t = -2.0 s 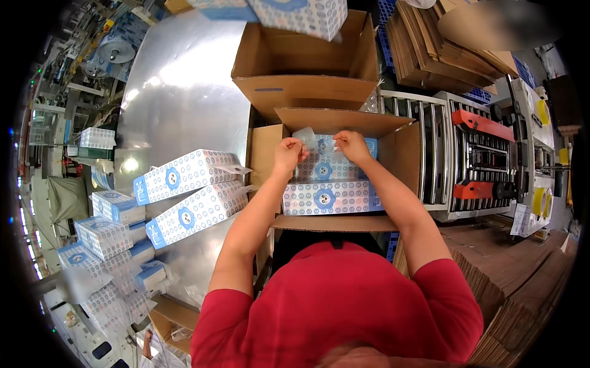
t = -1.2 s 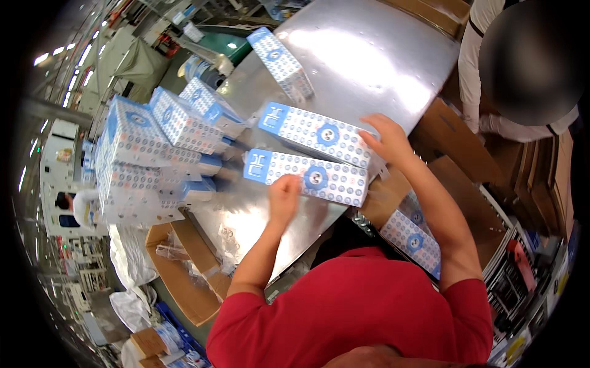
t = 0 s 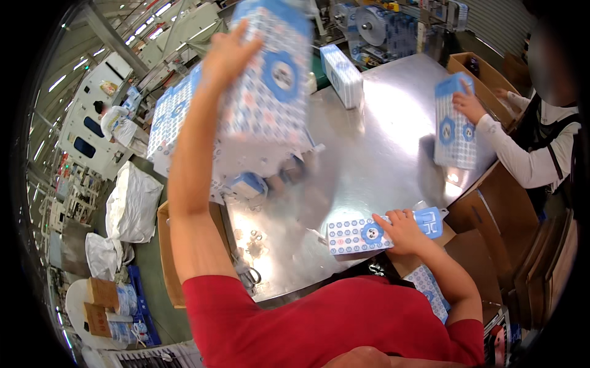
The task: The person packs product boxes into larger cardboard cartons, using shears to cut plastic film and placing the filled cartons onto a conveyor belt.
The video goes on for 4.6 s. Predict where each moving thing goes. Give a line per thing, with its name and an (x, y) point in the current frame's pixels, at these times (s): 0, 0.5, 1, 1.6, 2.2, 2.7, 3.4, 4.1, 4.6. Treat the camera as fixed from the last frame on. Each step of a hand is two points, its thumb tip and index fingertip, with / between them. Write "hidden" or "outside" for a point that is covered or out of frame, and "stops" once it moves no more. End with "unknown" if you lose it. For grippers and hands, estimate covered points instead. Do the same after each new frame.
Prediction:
blue and white tissue pack: (383, 231) (372, 228) (357, 219) stops
blue and white tissue pack: (265, 78) (217, 73) hidden hidden hidden hidden hidden hidden hidden
blue and white tissue pack: (342, 75) (342, 75) (398, 115) (486, 178) (450, 287) (444, 288) (444, 283) stops
blue and white tissue pack: hidden hidden (325, 38) (325, 38) (325, 38) (376, 109) (311, 130) (323, 149) (323, 149)
blue and white tissue pack: hidden hidden hidden hidden hidden (332, 38) (332, 38) (362, 92) (356, 74)
left hand: (259, 42)/(242, 26) (309, 48)/(301, 34) (381, 130)/(378, 125) (420, 167)/(438, 142) (445, 274)/(444, 270) (378, 118)/(377, 111) (308, 108)/(297, 98) (365, 102)/(355, 83) (332, 70)/(329, 51)
right hand: (388, 245)/(376, 216) (378, 237)/(363, 213) (434, 288)/(454, 271) (414, 319)/(427, 306) (433, 294)/(455, 280) (419, 291)/(440, 269) (419, 267)/(428, 259) (417, 271)/(426, 260) (426, 275)/(438, 258)

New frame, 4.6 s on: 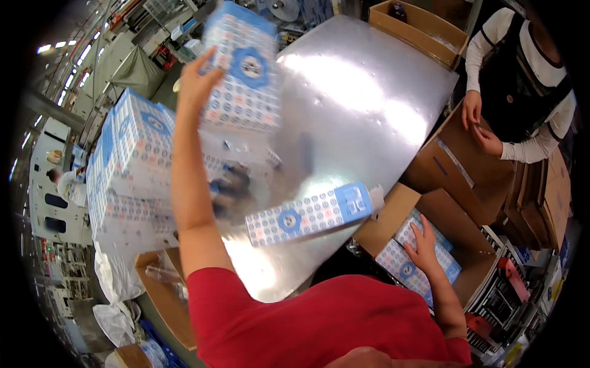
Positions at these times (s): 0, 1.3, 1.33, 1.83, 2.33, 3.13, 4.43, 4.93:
grey-handled shears: hidden (231, 293) (224, 297) (311, 289) (377, 292) (306, 259) (340, 235) (461, 258)
blue and white tissue pack: (309, 215) (309, 215) (309, 215) (309, 215) (315, 218) (279, 285) (290, 275) (301, 252)
blue and white tissue pack: (242, 72) (199, 154) (199, 154) (199, 154) (199, 154) (199, 154) (199, 154) hidden
left hand: (223, 74)/(216, 53) (231, 294)/(224, 293) (226, 295)/(220, 294) (286, 305)/(286, 299) (299, 233)/(288, 194) (238, 280)/(238, 276) (244, 336)/(226, 320) (297, 280)/(261, 253)
right hand: (405, 246)/(411, 226) (275, 308)/(272, 303) (277, 307)/(272, 302) (304, 296)/(303, 284) (361, 298)/(369, 281) (299, 272)/(296, 245) (326, 250)/(322, 233) (449, 257)/(452, 249)

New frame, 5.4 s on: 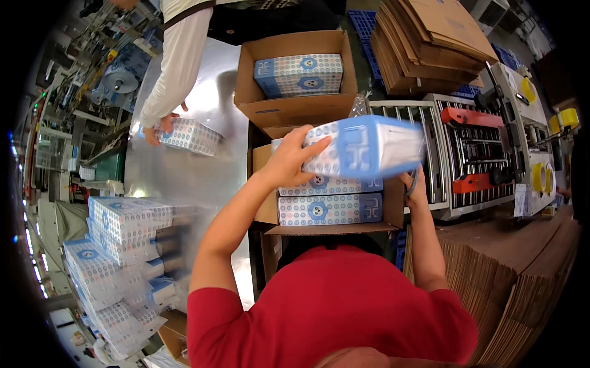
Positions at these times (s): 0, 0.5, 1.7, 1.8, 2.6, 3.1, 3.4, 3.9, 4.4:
brown cardboard carton: (330, 189) (335, 180) (352, 173) (354, 183) (435, 136) (482, 127) (482, 146) (482, 146) hidden
grey-handled shears: (411, 182) (426, 179) (402, 190) (403, 191) (461, 129) (471, 168) (449, 170) (297, 239) (280, 192)
blue and white tissue pack: (360, 149) (337, 152) hidden hidden hidden hidden hidden hidden hidden
blue and white tissue pack: hidden hidden hidden hidden hidden hidden hidden (112, 222) (143, 227)
left hand: (317, 177)/(318, 144) (297, 165)/(287, 150) (358, 147)/(369, 131) (337, 172)/(344, 151) (391, 136)/(376, 126) (463, 128)/(453, 117) (412, 176)/(409, 171) (146, 246)/(131, 233) (169, 237)/(168, 219)
right hand: (399, 171)/(407, 159) (413, 176)/(420, 161) (389, 190)/(408, 190) (393, 186)/(408, 188) (455, 128)/(465, 125) (479, 160)/(477, 155) (444, 166)/(446, 157) (284, 235)/(285, 232) (266, 187)/(267, 184)

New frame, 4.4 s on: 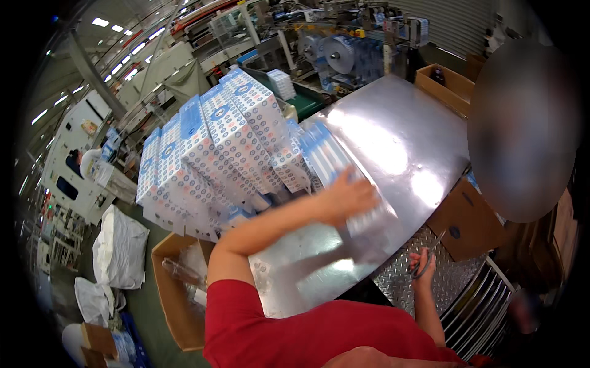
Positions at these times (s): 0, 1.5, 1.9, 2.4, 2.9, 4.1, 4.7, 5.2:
grey-handled shears: (424, 262) (375, 253) (326, 263) (310, 271) (365, 266) (408, 242) (381, 252) (333, 274)
blue and white tissue pack: (339, 179) (328, 285) (329, 289) (328, 291) (322, 292) (420, 171) stops
blue and white tissue pack: hidden (337, 150) (337, 150) (337, 150) (337, 150) (369, 235) (326, 285) (315, 286)
left hand: (349, 210)/(374, 201) (291, 280)/(289, 277) (286, 272)/(286, 272) (279, 271)/(280, 270) (320, 332)/(305, 304) (347, 287)/(328, 258) (303, 283)/(303, 280) (305, 281)/(305, 279)
right hand: (422, 250)/(420, 249) (364, 270)/(357, 245) (332, 280)/(327, 252) (313, 291)/(307, 264) (363, 282)/(357, 258) (398, 263)/(401, 234) (370, 272)/(363, 246) (347, 293)/(331, 269)

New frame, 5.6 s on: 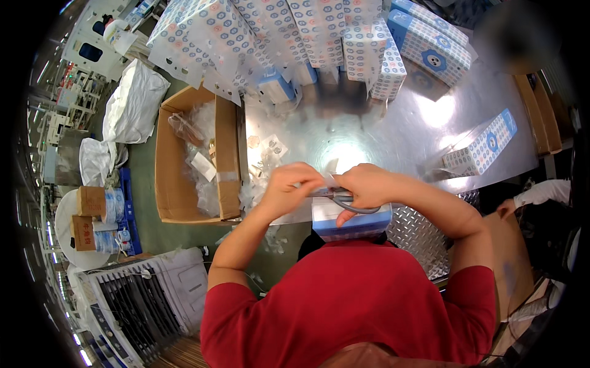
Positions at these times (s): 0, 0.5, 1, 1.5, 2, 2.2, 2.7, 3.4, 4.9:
grey-handled shears: (339, 196) (398, 213) (454, 248) (430, 274) (484, 207) (446, 215) (392, 209) (426, 203) (491, 232)
blue and white tissue pack: (350, 217) (376, 212) (510, 139) (510, 139) (510, 139) (510, 139) (510, 139) hidden hidden
blue and white tissue pack: (430, 49) (430, 49) (430, 49) (444, 58) (442, 180) (413, 213) (357, 220) (367, 212) (434, 166)
left hand: (312, 181)/(314, 179) (338, 243)/(326, 207) (448, 96)/(448, 81) (435, 63)/(446, 46) (402, 187)/(413, 205) (365, 214)/(375, 242) (337, 208)/(322, 178) (339, 193)/(339, 193) (417, 186)/(424, 144)
right hand: (345, 225)/(341, 188) (391, 238)/(405, 195) (449, 243)/(460, 236) (429, 268)/(436, 266) (489, 210)/(482, 191) (436, 214)/(434, 176) (373, 226)/(387, 192) (424, 227)/(425, 192) (477, 235)/(490, 212)

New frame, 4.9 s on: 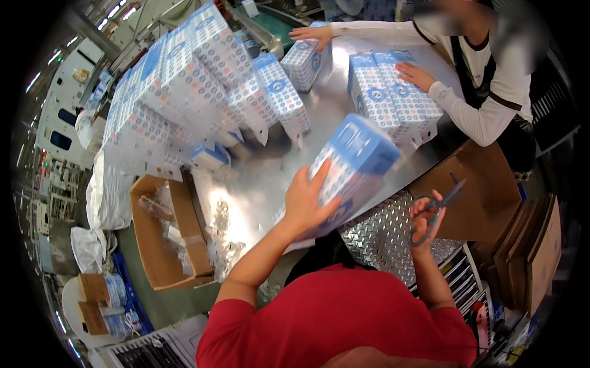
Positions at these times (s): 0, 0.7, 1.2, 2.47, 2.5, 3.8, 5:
grey-handled shears: (436, 210) (390, 225) (404, 234) (317, 202) (318, 199) (243, 235) (271, 234)
blue and white tissue pack: (343, 177) (380, 193) (380, 193) hidden hidden hidden hidden
blue and white tissue pack: (373, 97) (373, 97) (373, 97) (280, 241) (280, 238) (239, 267) (248, 254)
left hand: (336, 201)/(324, 162) (348, 158)/(347, 135) (322, 158)/(319, 143) (271, 251)/(247, 227) (267, 247)/(244, 225) (222, 235)/(222, 231) (276, 279)/(261, 259)
right hand: (417, 220)/(429, 190) (361, 229)/(391, 209) (383, 240)/(400, 222) (314, 231)/(314, 196) (314, 228)/(315, 194) (253, 257)/(242, 222) (269, 252)/(263, 214)

